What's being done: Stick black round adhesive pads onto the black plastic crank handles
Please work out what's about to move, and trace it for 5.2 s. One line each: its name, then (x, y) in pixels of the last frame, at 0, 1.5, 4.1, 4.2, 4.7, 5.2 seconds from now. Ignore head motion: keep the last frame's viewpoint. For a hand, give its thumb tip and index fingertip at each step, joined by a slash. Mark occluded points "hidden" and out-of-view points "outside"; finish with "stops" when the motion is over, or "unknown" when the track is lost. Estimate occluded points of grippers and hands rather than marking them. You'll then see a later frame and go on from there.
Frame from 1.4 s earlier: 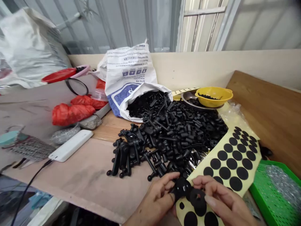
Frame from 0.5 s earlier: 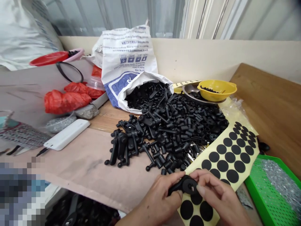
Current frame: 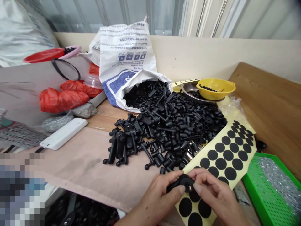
black plastic crank handle: (180, 183) outside hidden hidden hidden hidden
black plastic crank handle: (148, 154) (148, 154) (182, 183) (183, 187) stops
left hand: (184, 189)/(190, 185) outside/(114, 211) (186, 194)/(183, 178) (186, 195)/(188, 180) stops
right hand: (193, 183)/(198, 192) (197, 207)/(193, 209) (207, 191)/(207, 199) (205, 189)/(204, 197) (203, 189)/(208, 201) (200, 188)/(205, 200)

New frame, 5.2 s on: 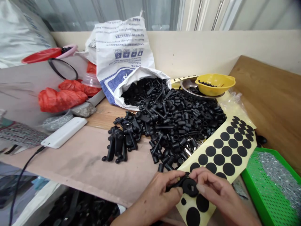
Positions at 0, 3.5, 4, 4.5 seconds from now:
yellow sheet of black pads: (220, 156) (220, 156) (220, 156) (216, 163)
left hand: (181, 191)/(187, 176) outside (97, 205)/(98, 184) (99, 210)/(98, 214)

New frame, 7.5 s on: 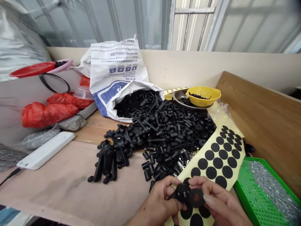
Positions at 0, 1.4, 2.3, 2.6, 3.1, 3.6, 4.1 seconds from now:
black plastic crank handle: (180, 193) (177, 200) (175, 201) (175, 201) outside hidden hidden
black round adhesive pad: (196, 198) (187, 201) (185, 206) (181, 204) outside hidden hidden
yellow sheet of black pads: (217, 159) (217, 159) (217, 159) (217, 159) (217, 159) (207, 176) (206, 174)
left hand: (188, 206)/(183, 190) (179, 213)/(190, 200) (183, 200)/(183, 199) (182, 199)/(179, 198) outside unknown
right hand: (205, 195)/(202, 198) (194, 196)/(199, 207) (193, 203)/(193, 213) (196, 198)/(187, 201) outside/(157, 225) (196, 212)/(189, 207) (195, 212)/(188, 205)

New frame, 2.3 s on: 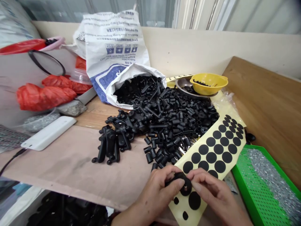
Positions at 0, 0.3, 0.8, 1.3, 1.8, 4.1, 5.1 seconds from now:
black plastic crank handle: (176, 181) (176, 180) (159, 209) hidden hidden hidden hidden
black round adhesive pad: (185, 185) (182, 183) (164, 209) hidden hidden hidden hidden
yellow sheet of black pads: (212, 154) (212, 154) (212, 154) (207, 161) (206, 158) (213, 154) (213, 154)
left hand: (183, 180)/(183, 179) (183, 178)/(180, 178) (173, 215)/(174, 203) unknown
right hand: (193, 182)/(193, 191) (196, 179)/(188, 181) (168, 202)/(159, 199) (194, 190)/(188, 186) (194, 190)/(188, 184) (198, 184)/(197, 193) (191, 181)/(194, 191)

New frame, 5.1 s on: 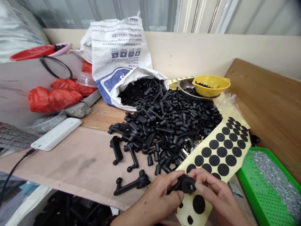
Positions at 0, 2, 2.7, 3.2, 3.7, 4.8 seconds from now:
black plastic crank handle: (132, 185) (132, 185) (132, 185) (116, 191) (162, 192) (172, 195)
black round adhesive pad: (199, 204) (199, 204) (198, 203) hidden hidden (183, 196)
yellow sheet of black pads: (215, 156) (211, 164) (212, 161) stops
left hand: (181, 196)/(186, 176) (153, 224)/(163, 217) (199, 223)/(197, 203) (156, 199)/(162, 184) (168, 201)/(173, 184) (180, 206)/(186, 185)
right hand: (195, 183)/(199, 192) (209, 208)/(203, 198) (206, 200)/(204, 206) unknown

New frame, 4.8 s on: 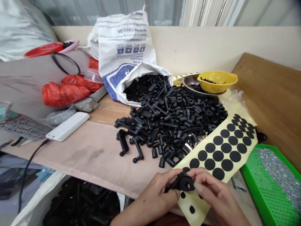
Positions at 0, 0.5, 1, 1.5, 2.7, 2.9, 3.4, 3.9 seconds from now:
left hand: (183, 194)/(189, 176) (183, 190)/(189, 177) (182, 192)/(189, 182) (178, 188)/(189, 186) (177, 193)/(187, 178) (178, 193)/(186, 180) (180, 194)/(189, 187) (183, 185)/(184, 186)
right hand: (196, 182)/(198, 193) (195, 182)/(196, 192) (195, 183)/(197, 193) (195, 185)/(195, 196) (193, 182)/(195, 192) (193, 181)/(195, 192) (192, 182)/(194, 192) (190, 184)/(192, 195)

